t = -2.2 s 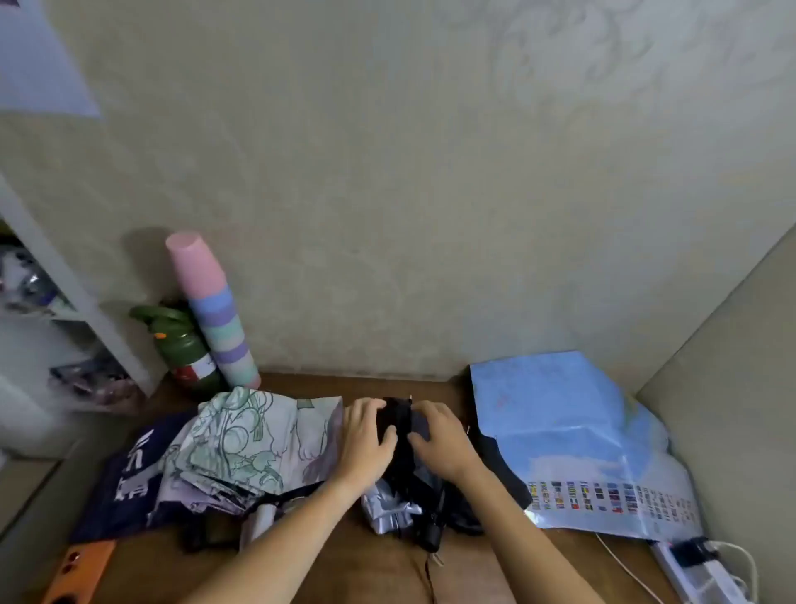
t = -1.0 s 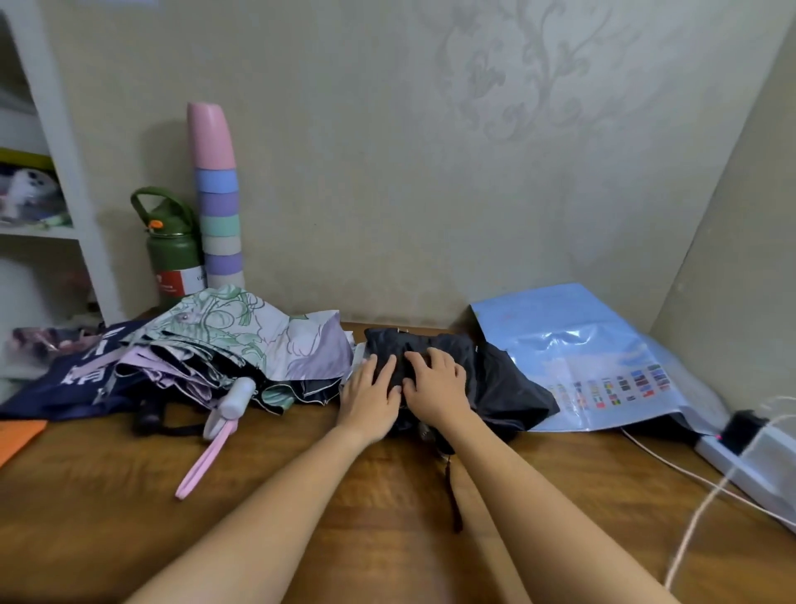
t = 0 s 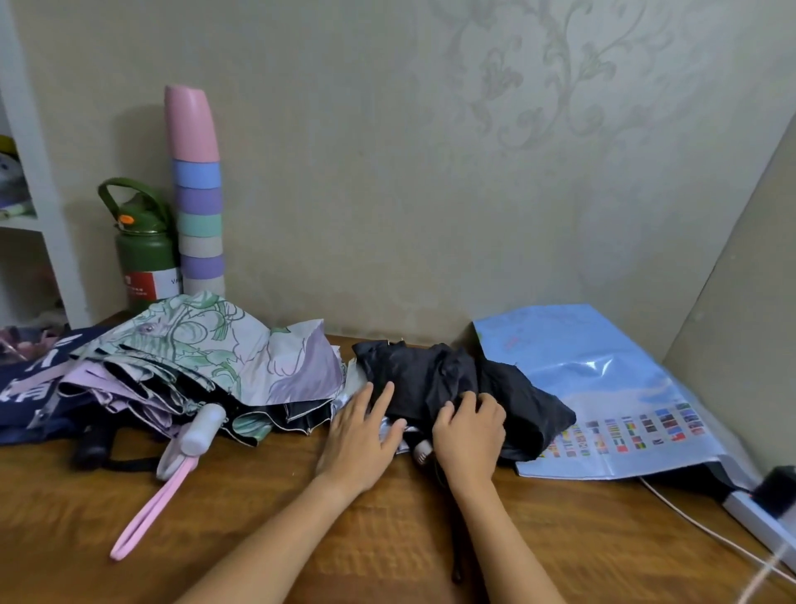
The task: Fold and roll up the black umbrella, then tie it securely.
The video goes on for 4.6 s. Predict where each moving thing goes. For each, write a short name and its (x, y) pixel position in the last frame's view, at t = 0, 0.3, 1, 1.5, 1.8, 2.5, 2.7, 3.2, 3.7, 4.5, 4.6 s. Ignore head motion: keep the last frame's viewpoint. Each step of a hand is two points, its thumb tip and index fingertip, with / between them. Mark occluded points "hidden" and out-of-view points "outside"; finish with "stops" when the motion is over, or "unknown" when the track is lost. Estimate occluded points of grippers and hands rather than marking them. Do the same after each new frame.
black folding umbrella: (458, 396) (458, 398) (453, 400) (447, 372) (416, 383) (396, 395) (387, 394) (363, 399) (349, 421) (382, 467) (385, 457)
left hand: (400, 418)/(387, 379) (399, 419)/(386, 379) (400, 419)/(388, 381) (400, 452)/(401, 429) (373, 441)/(367, 421) (302, 389)/(333, 398) (279, 394)/(336, 393) (289, 361)/(350, 369) (341, 422)/(304, 396) (343, 465)/(371, 456) (345, 465)/(380, 446)
right hand: (451, 408)/(463, 402) (459, 411)/(478, 405) (443, 426)/(474, 404) (472, 404)/(480, 374) (455, 429)/(446, 389) (423, 445)/(433, 403) (425, 438)/(424, 402) (361, 469)/(373, 439) (396, 411)/(378, 412) (424, 372)/(404, 409) (401, 389)/(396, 392)

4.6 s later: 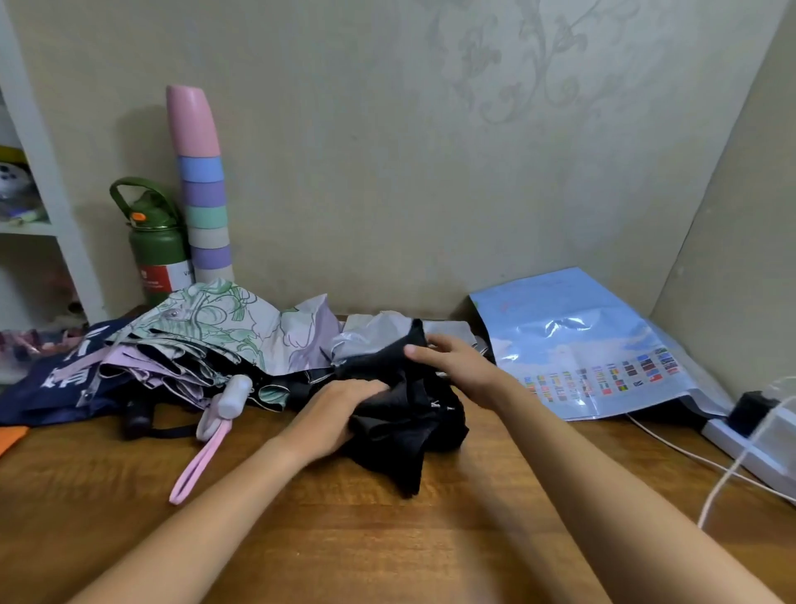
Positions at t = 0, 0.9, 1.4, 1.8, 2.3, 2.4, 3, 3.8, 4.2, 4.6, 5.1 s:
black folding umbrella: (398, 408) (391, 388) (395, 389) (401, 353) (400, 347) (400, 350) (404, 364) (399, 371) stops
left hand: (362, 419)/(393, 399) (373, 402)/(383, 397) (364, 407)/(366, 373) (366, 353)/(360, 356) (364, 384)/(369, 368) (383, 407)/(390, 368) (349, 398)/(356, 395) (337, 427)/(333, 444) (340, 437)/(332, 419) (333, 415)/(335, 417) (340, 431)/(331, 445)
right hand: (407, 347)/(403, 352) (396, 392)/(398, 345) (412, 375)/(425, 340) (407, 390)/(411, 382) (388, 391)/(402, 345) (383, 406)/(402, 349) (385, 421)/(404, 444) (390, 416)/(389, 416) (392, 422)/(388, 406) (388, 435)/(392, 417) (409, 481)/(405, 464)

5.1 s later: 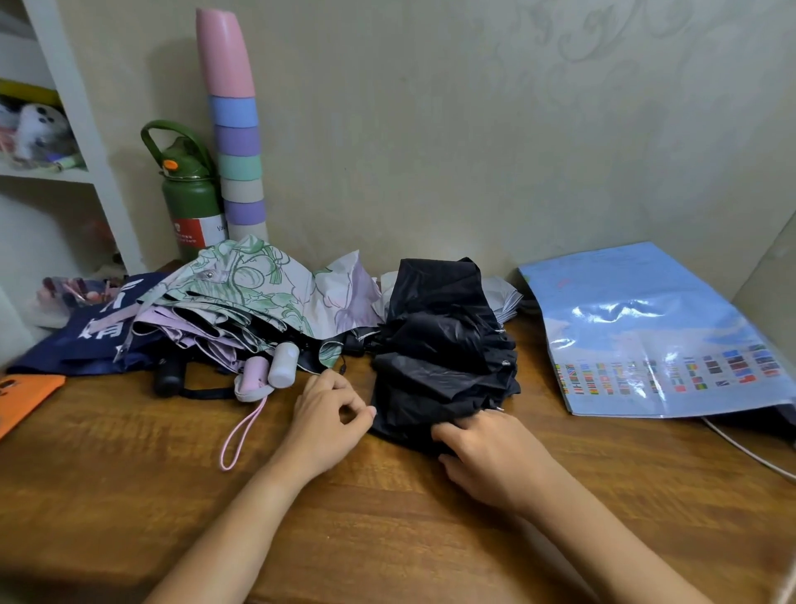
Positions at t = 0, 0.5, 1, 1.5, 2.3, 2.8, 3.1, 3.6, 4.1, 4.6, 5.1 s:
black folding umbrella: (442, 351) (442, 358) (439, 360) (441, 364) stops
left hand: (375, 408)/(365, 423) (383, 413)/(374, 422) (378, 408)/(368, 432) (375, 412)/(365, 430) (390, 453)/(401, 411) (366, 437)/(397, 416) (373, 432)/(398, 417) (383, 439)/(390, 420) (382, 415)/(398, 383) (367, 417)/(390, 401) (386, 439)/(388, 411)
right hand: (447, 469)/(444, 451) (459, 469)/(463, 472) (461, 469)/(460, 460) (459, 475)/(461, 473) (460, 458)/(456, 447) (443, 476)/(442, 464) (429, 479)/(438, 456) (422, 421)/(426, 392) (410, 461)/(419, 425) (448, 435)/(451, 433) (441, 441)/(451, 415)

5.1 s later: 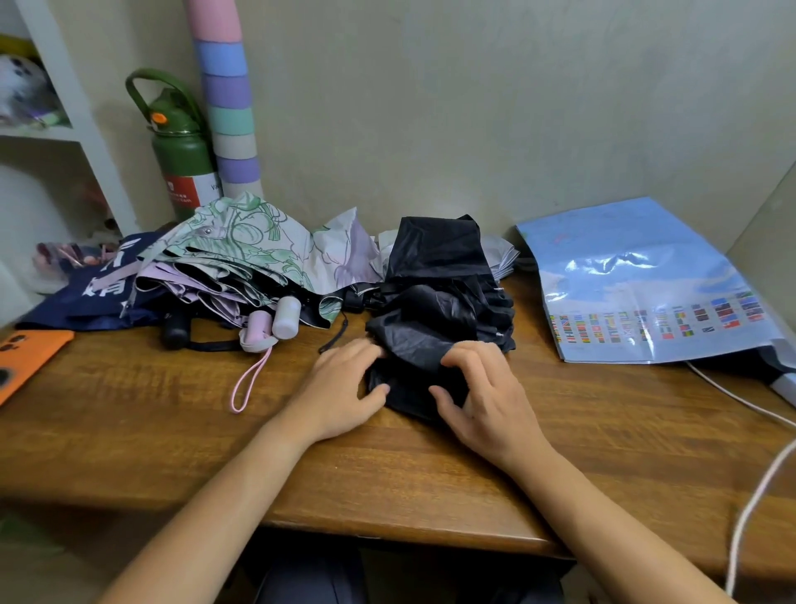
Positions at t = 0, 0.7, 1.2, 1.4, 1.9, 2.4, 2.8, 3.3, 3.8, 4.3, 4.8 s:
left hand: (387, 383)/(388, 360) (372, 361)/(366, 348) (370, 362)/(371, 364) (367, 359)/(365, 358) (364, 353)/(361, 335) (371, 351)/(366, 320) (355, 359)/(367, 336) (373, 370)/(372, 371) (385, 368)/(401, 345) (392, 383)/(397, 337) (391, 389)/(380, 332)
right hand: (439, 383)/(448, 358) (439, 396)/(437, 396) (418, 408)/(433, 392) (432, 400)/(436, 392) (434, 406)/(436, 399) (438, 399)/(439, 391) (431, 411)/(441, 410) (423, 391)/(445, 417) (416, 387)/(410, 378) (468, 338)/(479, 318) (435, 384)/(436, 376)

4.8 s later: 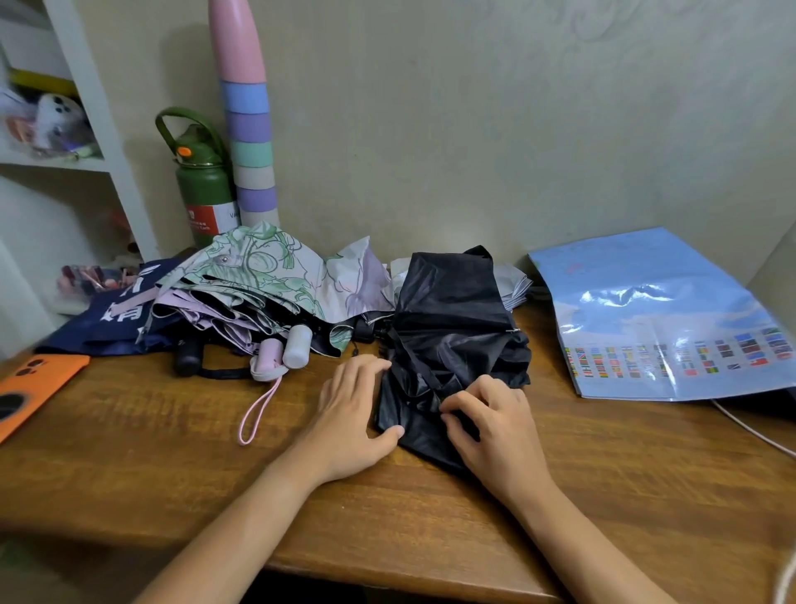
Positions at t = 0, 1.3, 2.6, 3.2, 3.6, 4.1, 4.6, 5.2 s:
left hand: (401, 424)/(391, 363) (406, 415)/(409, 400) (400, 414)/(405, 399) (400, 419)/(395, 405) (386, 405)/(386, 397) (401, 410)/(397, 400) (393, 388)/(385, 400) (384, 390)/(379, 407)
right hand: (447, 418)/(447, 410) (428, 408)/(426, 399) (363, 351)/(350, 351) (458, 408)/(455, 405) (457, 431)/(447, 412) (488, 420)/(471, 403) (491, 406)/(470, 393) (452, 443)/(454, 444)

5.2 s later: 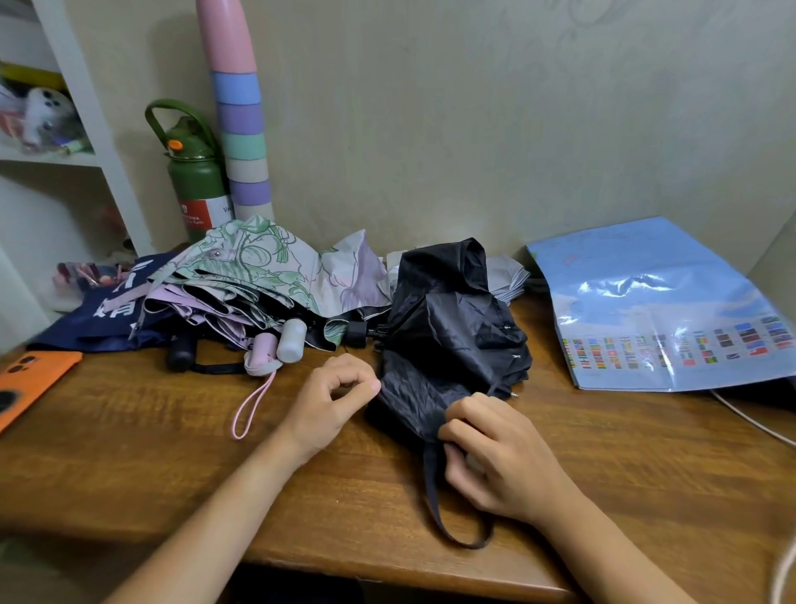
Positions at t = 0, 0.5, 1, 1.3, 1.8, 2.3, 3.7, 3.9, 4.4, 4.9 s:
left hand: (379, 383)/(374, 401) (386, 416)/(379, 380) (405, 403)/(421, 376) (401, 380)/(416, 359) (402, 381)/(417, 358) (393, 383)/(416, 358) (417, 409)/(420, 360) (417, 410)/(422, 361) (393, 381)/(391, 367) (405, 387)/(404, 369)
right hand: (448, 436)/(450, 437) (436, 449)/(455, 461) (453, 395)/(442, 377) (456, 393)/(457, 371) (457, 398)/(464, 389) (464, 417)/(467, 420) (460, 398)/(468, 408) (471, 385)/(501, 347) (476, 428)/(465, 403) (473, 428)/(452, 412)

